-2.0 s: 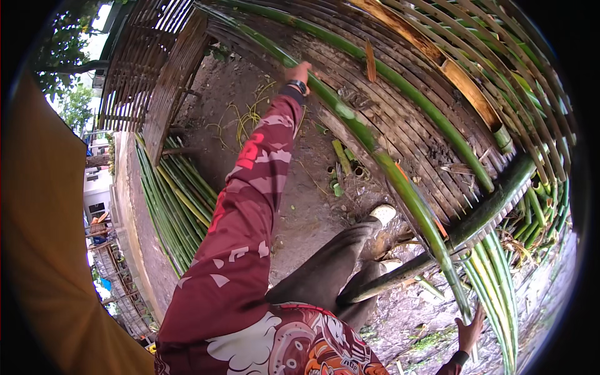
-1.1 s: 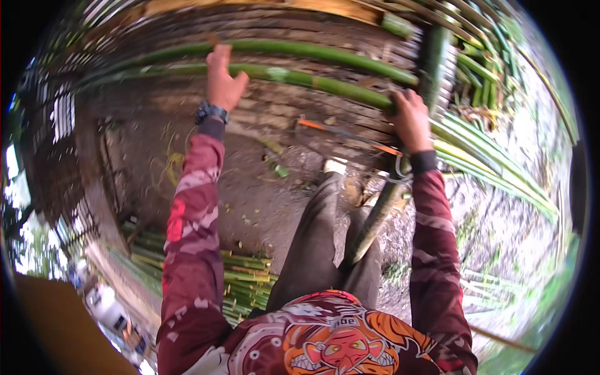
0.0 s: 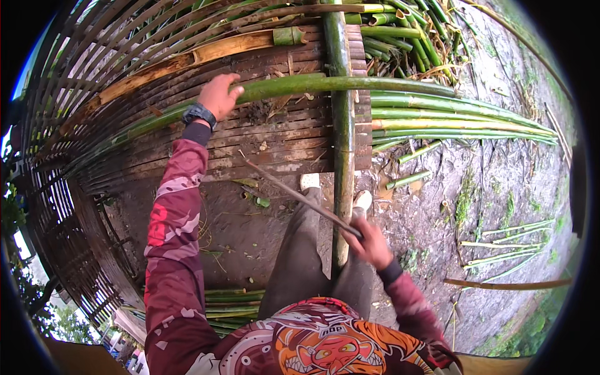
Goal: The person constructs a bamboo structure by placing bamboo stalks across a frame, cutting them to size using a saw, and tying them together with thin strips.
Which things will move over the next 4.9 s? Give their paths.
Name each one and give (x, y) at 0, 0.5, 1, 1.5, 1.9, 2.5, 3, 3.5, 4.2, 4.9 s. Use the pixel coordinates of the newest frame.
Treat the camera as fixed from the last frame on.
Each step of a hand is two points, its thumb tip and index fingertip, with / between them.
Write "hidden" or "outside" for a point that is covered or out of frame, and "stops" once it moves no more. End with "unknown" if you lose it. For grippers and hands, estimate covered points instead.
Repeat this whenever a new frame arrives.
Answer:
slender green bamboo pole: (272, 87) (264, 88) (269, 90) (262, 90) (312, 123) (320, 117) (318, 119) (304, 120) (314, 117) (311, 134)
bow saw with orange blade: (300, 197) (350, 107) (334, 126) (330, 90) (421, 128) (424, 105) (419, 97) (422, 110) (424, 108) (429, 161)
left hand: (240, 90)/(236, 76) (323, 81)/(312, 81) (321, 86)/(311, 82) (311, 95)/(303, 80) (384, 131)/(380, 115) (384, 125)/(372, 113) (385, 128)/(373, 115) (380, 130)/(371, 121) (385, 124)/(374, 114) (379, 143)/(370, 131)
right hand: (345, 235)/(350, 227) (352, 176)/(350, 184) (334, 194)/(337, 196) (337, 149)/(340, 156) (423, 185)/(413, 195) (427, 148)/(424, 147) (425, 143)/(419, 150) (428, 161)/(425, 160) (429, 151)/(426, 157) (438, 218)/(427, 228)

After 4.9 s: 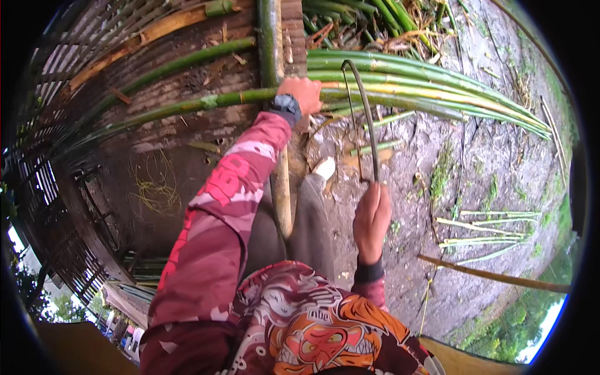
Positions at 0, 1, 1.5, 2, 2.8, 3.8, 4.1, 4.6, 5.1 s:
slender green bamboo pole: (246, 97) (245, 91) (241, 94) (241, 94) (244, 90) (253, 75) (252, 75) (249, 75) (240, 76)
bow saw with orange blade: (363, 120) (352, 65) (356, 99) (355, 96) (361, 95) (368, 82) (346, 103) (344, 94) (350, 93)
left hand: (319, 103)/(311, 92) (320, 94)/(310, 83) (314, 95)/(303, 84) (315, 94)/(304, 82) (324, 94)/(316, 80) (338, 73)/(314, 70) (333, 71)/(311, 64) (335, 71)/(313, 65) (321, 82)/(312, 60)
right hand: (374, 186)/(363, 197) (360, 109)/(355, 119) (369, 156)/(365, 166) (370, 147)/(362, 157) (367, 155)/(361, 171) (367, 144)/(362, 153) (343, 170)/(349, 176) (338, 157)/(345, 161) (348, 160)/(347, 158)

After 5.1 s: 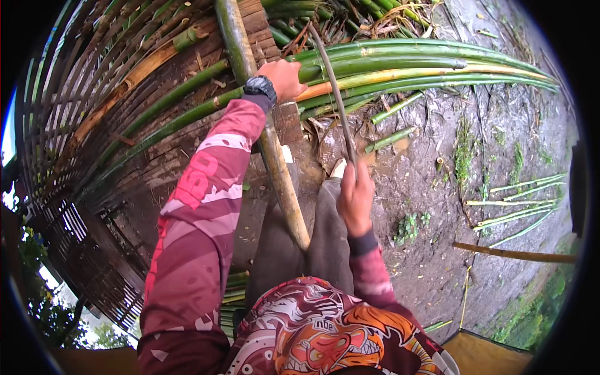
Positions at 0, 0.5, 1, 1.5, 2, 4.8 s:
slender green bamboo pole: (225, 99) (229, 98) (223, 96) (232, 97) (209, 112) (281, 237)
bow saw with orange blade: (334, 92) (338, 105) (335, 95) (336, 54) (368, 117) hidden
left hand: (306, 86)/(293, 65) (309, 84)/(295, 68) (302, 83)/(290, 69) (314, 84)/(301, 74) (307, 89)/(288, 61) (247, 307)/(241, 306)
right hand: (346, 165)/(346, 163) (344, 171)/(346, 172) (346, 164)/(344, 166) (343, 104)/(344, 114) (385, 203)/(380, 212) (276, 205)/(274, 195)

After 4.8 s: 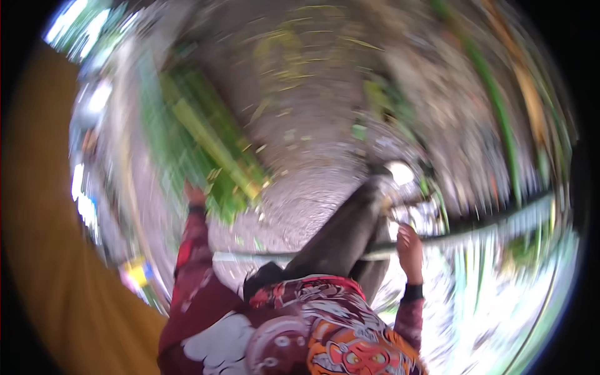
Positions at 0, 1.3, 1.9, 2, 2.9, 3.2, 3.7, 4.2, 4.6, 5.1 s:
thick mottled green bamboo pole: hidden (494, 254) (494, 254) (494, 254) (494, 254) (494, 254) (494, 269) (450, 357) (434, 313) (433, 260)
short light green bamboo piece: hidden (431, 235) (432, 259) (430, 263) hidden hidden hidden hidden hidden hidden
left hand: (230, 188)/(227, 180) (435, 247)/(443, 241) (417, 247)/(423, 239) (414, 249)/(423, 241) (536, 296)/(545, 283) (479, 224)/(495, 214) (486, 207)/(503, 207) (429, 305)/(448, 302) (367, 234)/(405, 216) (441, 285)/(466, 278)
right hand: (409, 244)/(413, 234) (423, 249)/(417, 253) (416, 247)/(415, 244) (414, 249)/(415, 245) (488, 325)/(493, 326) (380, 253)/(376, 252) (319, 259)/(317, 256) (402, 318)/(404, 308) (450, 346)/(454, 331) (406, 226)/(405, 207)

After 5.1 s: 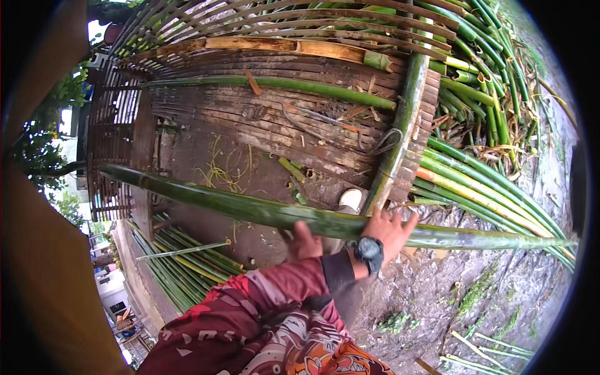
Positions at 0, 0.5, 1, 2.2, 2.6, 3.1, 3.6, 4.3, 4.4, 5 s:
bow saw with orange blade: (333, 129) (333, 129) (333, 129) (333, 129) (333, 129) (333, 129) (333, 129) (333, 129) (337, 148) (398, 187)
thick mottled green bamboo pole: (347, 226) (287, 175) (296, 143) (294, 123) (301, 115) (323, 108) (362, 119) (359, 116) (366, 119) (367, 116)
left hand: (394, 239)/(406, 211) (247, 184)/(259, 157) (223, 143)/(229, 122) (247, 120)/(251, 104) (255, 112)/(261, 99) (253, 97)/(256, 82) (340, 123)/(359, 102) (347, 120)/(360, 108) (349, 122)/(364, 108) (344, 122)/(356, 104)
right hand: (303, 222)/(304, 213) (503, 241)/(486, 234) (485, 186)/(479, 181) (482, 198)/(474, 185) (478, 185)/(474, 176) (461, 161)/(457, 155) (454, 146)/(448, 143) (355, 172)/(351, 165) (353, 187)/(348, 176) (379, 287)/(378, 274)

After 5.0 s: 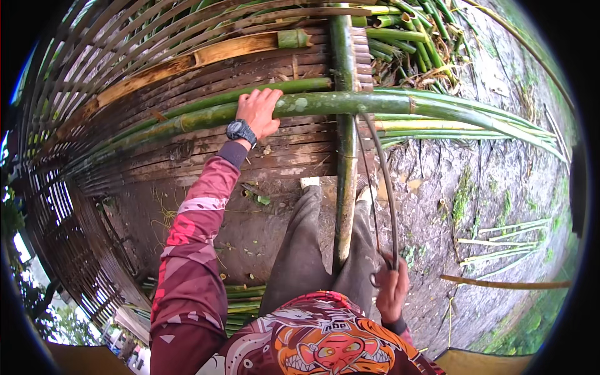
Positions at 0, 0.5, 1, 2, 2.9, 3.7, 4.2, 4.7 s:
bow saw with orange blade: (380, 183) (360, 124) (359, 128) (356, 85) (465, 153) (471, 173) (467, 154) (468, 151)
thick mottled green bamboo pole: (300, 104) (306, 102) (304, 103) (304, 105) (383, 146) (386, 146) (386, 146) (391, 147)
left hand: (275, 120)/(281, 94) (278, 116)/(274, 94) (276, 116)/(272, 93) (276, 117)/(275, 96) (360, 148)/(364, 133) (379, 155)/(378, 137) (377, 158)/(376, 140) (384, 154)/(382, 138)
right hand: (394, 268)/(386, 255) (353, 187)/(349, 185) (351, 197)/(346, 194) (342, 144)/(345, 143) (428, 190)/(423, 189) (439, 197)/(435, 197) (440, 174)/(433, 177) (442, 170)/(436, 173)

